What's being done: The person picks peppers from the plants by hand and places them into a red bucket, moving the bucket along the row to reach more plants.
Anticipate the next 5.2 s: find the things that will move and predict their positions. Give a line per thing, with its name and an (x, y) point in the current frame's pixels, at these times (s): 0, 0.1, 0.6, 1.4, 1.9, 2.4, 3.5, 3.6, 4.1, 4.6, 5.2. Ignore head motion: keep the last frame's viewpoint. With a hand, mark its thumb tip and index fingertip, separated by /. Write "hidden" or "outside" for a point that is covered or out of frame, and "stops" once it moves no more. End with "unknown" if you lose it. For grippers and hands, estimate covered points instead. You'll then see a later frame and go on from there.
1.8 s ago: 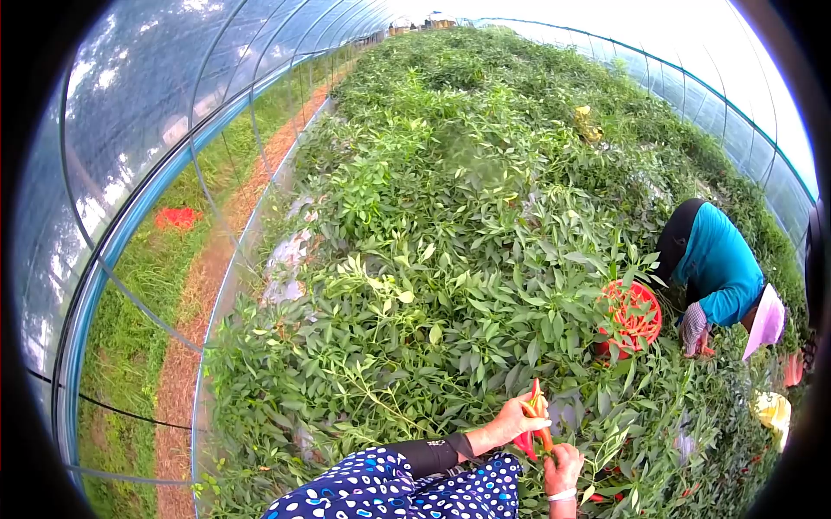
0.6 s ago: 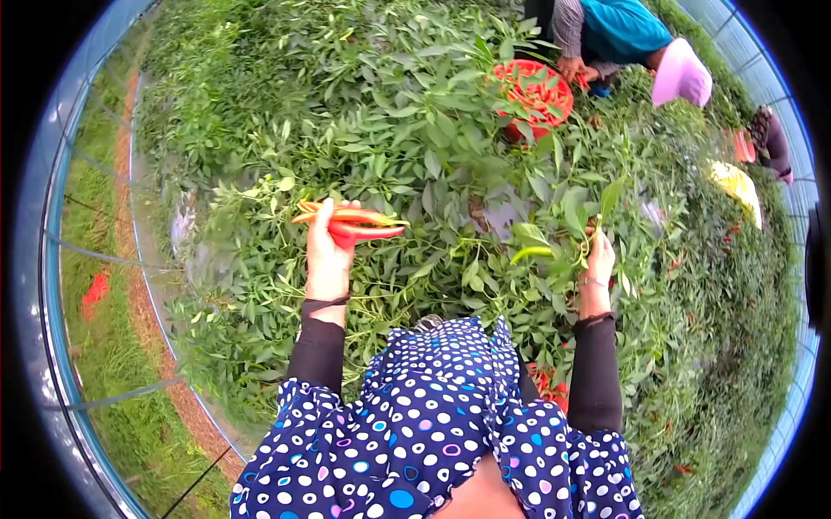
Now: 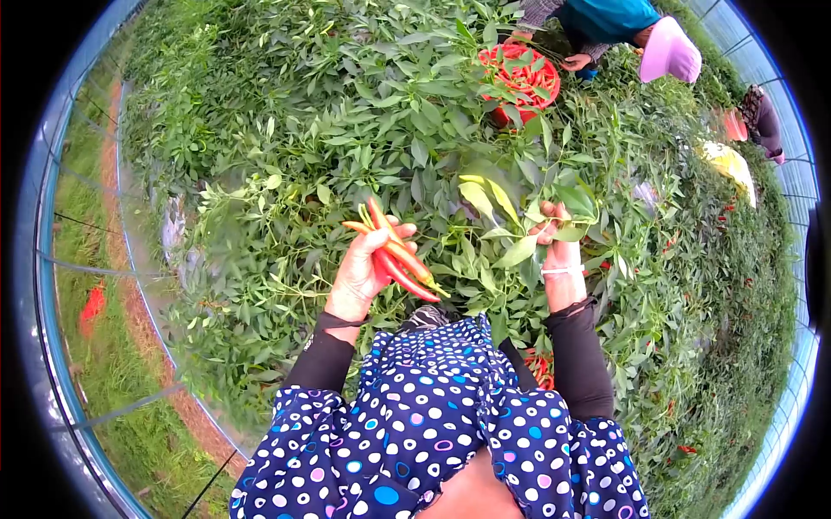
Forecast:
bunch of red and orange peppers: (396, 257) (421, 264) (431, 293) (428, 293) (389, 268) (419, 298) (349, 249) (340, 246) (442, 283) (458, 299) (562, 304)
leafy pepper sprig: (539, 223) (520, 244) (485, 276) (497, 283) (523, 250) (485, 312) hidden hidden hidden hidden hidden
left hand: (384, 231)/(396, 221) (409, 237)/(425, 218) (438, 273)/(452, 231) (441, 279)/(445, 260) (395, 253)/(389, 207) (424, 284)/(449, 249) (339, 230)/(355, 199) (333, 229)/(348, 198) (450, 246)/(444, 231) (481, 264)/(455, 244) (534, 308)/(524, 286)
right hand: (561, 205)/(549, 208) (539, 215)/(525, 223) (496, 245)/(484, 253) (463, 289)/(459, 280) (509, 256)/(510, 246) (462, 304)/(453, 294) (452, 263)/(450, 251) (453, 259)/(453, 239) (426, 283)/(437, 235) (447, 278)/(454, 254) (573, 294)/(571, 283)

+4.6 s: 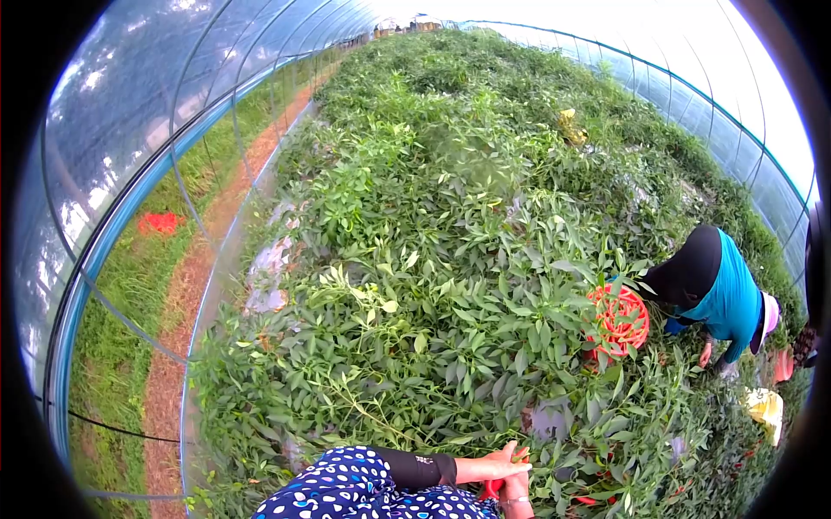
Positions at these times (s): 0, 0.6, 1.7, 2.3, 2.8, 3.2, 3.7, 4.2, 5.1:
bunch of red and orange peppers: (495, 483) (567, 516) hidden hidden hidden hidden hidden hidden hidden
pepper plant branch: hidden hidden outside (603, 484) (594, 481) (575, 491) (568, 498) (592, 483) (575, 485)
left hand: (529, 466)/(514, 444) (549, 510)/(548, 493) outside/(602, 516) (596, 502)/(610, 477) (582, 501)/(584, 497) (570, 509)/(576, 501) (563, 511)/(571, 505) (585, 492)/(583, 491) (573, 488)/(575, 486)
right hand: (498, 465)/(510, 451) (579, 511)/(581, 502) outside outside outside outside/(605, 515) (629, 515)/(623, 507) (577, 510)/(584, 504) (629, 517)/(630, 512)

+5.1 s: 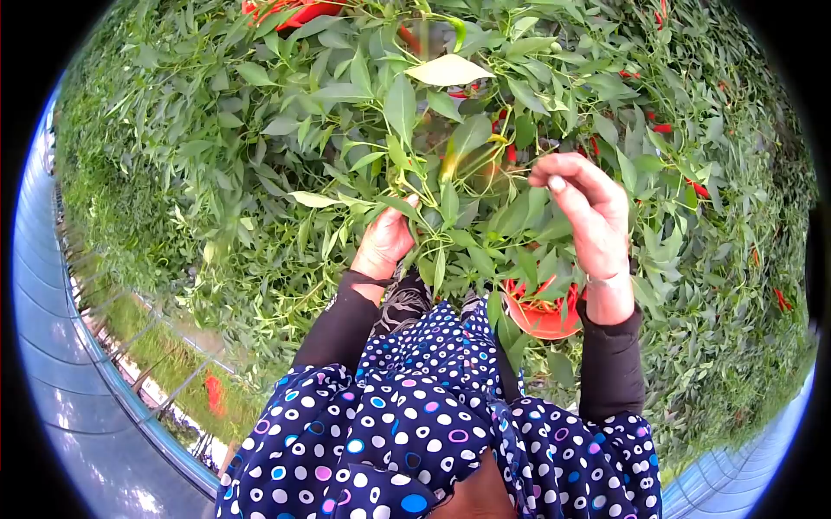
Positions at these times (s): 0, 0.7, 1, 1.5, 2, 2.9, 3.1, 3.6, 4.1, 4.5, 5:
curved yellow-green pepper: (451, 158) (451, 158) (451, 158) (451, 158) (451, 158) (451, 158) (451, 158) (451, 158) (451, 158) (451, 158) (448, 217)
handful of red peppers: hidden hidden hidden (499, 98) hidden hidden (464, 215) (429, 272) (498, 216) (465, 217) (461, 275)
pepper plant branch: (409, 188) (407, 158) (411, 170) (406, 190) (375, 204) (383, 210) (386, 214) (376, 215) (361, 205) (368, 209) (369, 223)
left hand: (408, 197)/(417, 182) (426, 175)/(435, 165) (417, 183)/(428, 184) (399, 198)/(406, 201) (373, 212)/(385, 210) (396, 248)/(383, 215) (395, 244)/(388, 223) (380, 235)/(383, 223) (356, 214)/(371, 214) (365, 221)/(378, 216) (358, 228)/(379, 225)
right hand: (547, 186)/(534, 171) (424, 143)/(413, 133) (432, 133)/(417, 129) (519, 109)/(511, 95) (484, 224)/(477, 216) (452, 216)/(451, 200) (450, 220)/(451, 217) (427, 287)/(431, 281) (481, 186)/(479, 170) (468, 191)/(470, 180) (463, 253)/(476, 248)

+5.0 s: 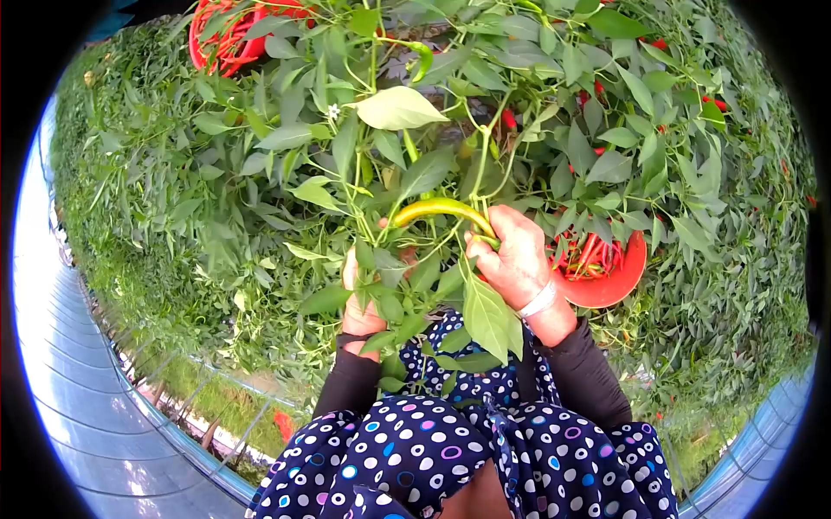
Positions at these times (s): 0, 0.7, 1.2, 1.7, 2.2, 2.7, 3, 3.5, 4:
curved yellow-green pepper: (441, 208) (474, 208) (424, 145) (340, 205) (395, 162) hidden hidden hidden hidden
handful of red peppers: (482, 270) (547, 276) (582, 279) hidden hidden hidden hidden hidden hidden
bunch of red and green peppers: hidden hidden hidden hidden (509, 165) (498, 189) hidden hidden hidden
pepper plant branch: (369, 236) (385, 179) (398, 195) (390, 189) (429, 179) (429, 175) (425, 179) (402, 183) (368, 189)
left hand: (358, 245)/(382, 234) (456, 214)/(465, 193) (431, 184)/(431, 176) (363, 226)/(361, 210) (439, 216)/(397, 157) (446, 189)/(434, 172) (441, 192)/(430, 173) (413, 190)/(391, 171) (377, 199)/(357, 180)
right hand: (478, 243)/(492, 233) (481, 251)/(493, 240) (577, 298)/(586, 283) (529, 129)/(527, 119) (468, 181)/(464, 169) (487, 218)/(480, 200) (470, 225)/(463, 215) (480, 185)/(482, 184) (506, 147)/(491, 130)

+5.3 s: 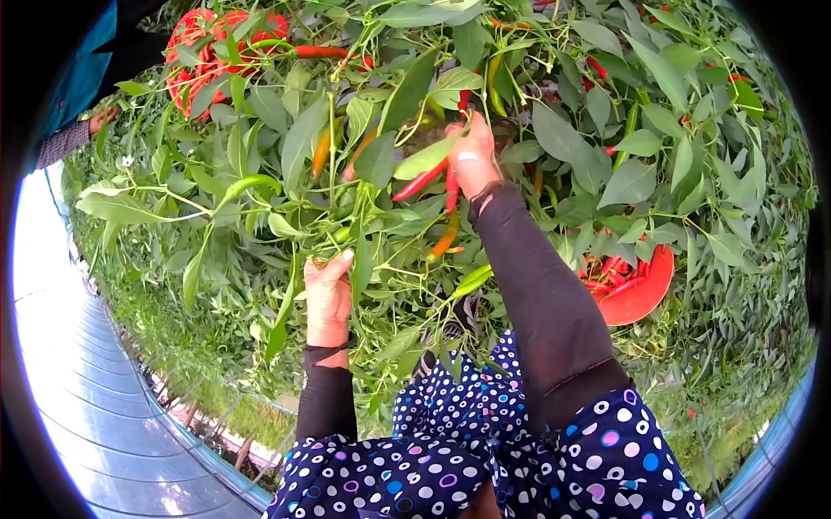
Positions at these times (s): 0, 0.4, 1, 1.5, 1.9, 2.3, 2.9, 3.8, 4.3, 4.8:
bunch of red and green peppers: (439, 179) (444, 124) (448, 112) (472, 144) (476, 211) (486, 330) (444, 400) (364, 478) (366, 482) (343, 490)
pepper plant branch: (335, 244) (343, 248) (346, 252) (352, 248) (349, 243) (350, 237) hidden hidden hidden hidden
left hand: (348, 255)/(331, 233) (359, 260)/(342, 233) (364, 261)/(347, 233) (368, 262)/(356, 233) (365, 261)/(350, 235) (371, 262)/(354, 237) (390, 334)/(397, 304) (279, 439)/(292, 448) (303, 468)/(317, 473) (265, 474)/(290, 471)
right hand: (449, 127)/(463, 114) (461, 69)/(462, 72) (474, 56)/(469, 61) (475, 101)/(472, 92) (490, 148)/(483, 137) (482, 292)/(482, 276) (416, 390)/(421, 370) (357, 477)/(354, 463) (364, 483)/(357, 468) (277, 508)/(271, 446)

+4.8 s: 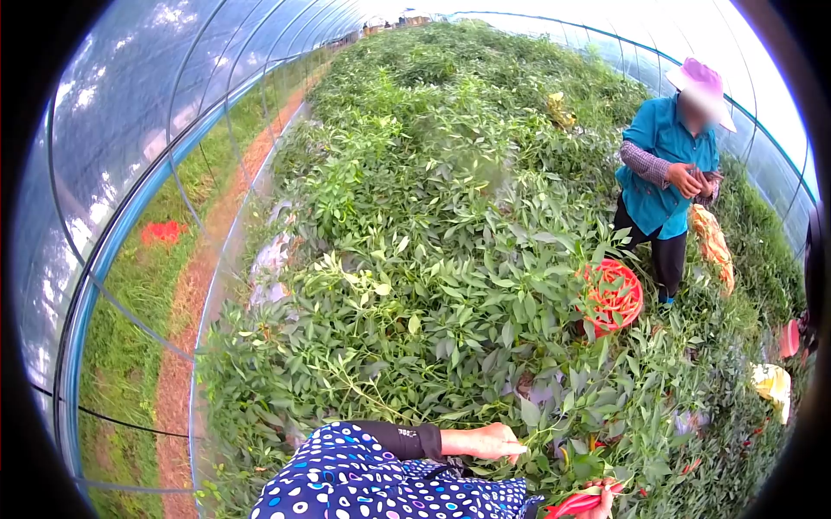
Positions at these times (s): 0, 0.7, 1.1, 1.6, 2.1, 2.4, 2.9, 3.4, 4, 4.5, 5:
bunch of red and green peppers: (580, 501) (554, 492) (520, 478) (519, 469) (515, 468) (552, 497) (543, 491) (531, 467) (533, 469) (515, 483) (496, 478)
left hand: (523, 452)/(511, 463) (504, 447)/(498, 461) (498, 476)/(486, 483) (507, 468)/(499, 471) (503, 469)/(492, 468) (505, 472)/(494, 472) (522, 471)/(544, 433) (537, 477)/(558, 451) (513, 480)/(533, 461) (517, 482)/(520, 489) (482, 490)/(508, 479)
right hand: (603, 488)/(605, 478) (558, 474)/(563, 466) (501, 485)/(511, 475) (507, 470)/(517, 466) (512, 463)/(512, 463) (551, 494)/(555, 494) (563, 479)/(567, 468) (559, 449)/(564, 441) (585, 460)/(578, 442) (573, 459)/(573, 450) (587, 473)/(580, 465)

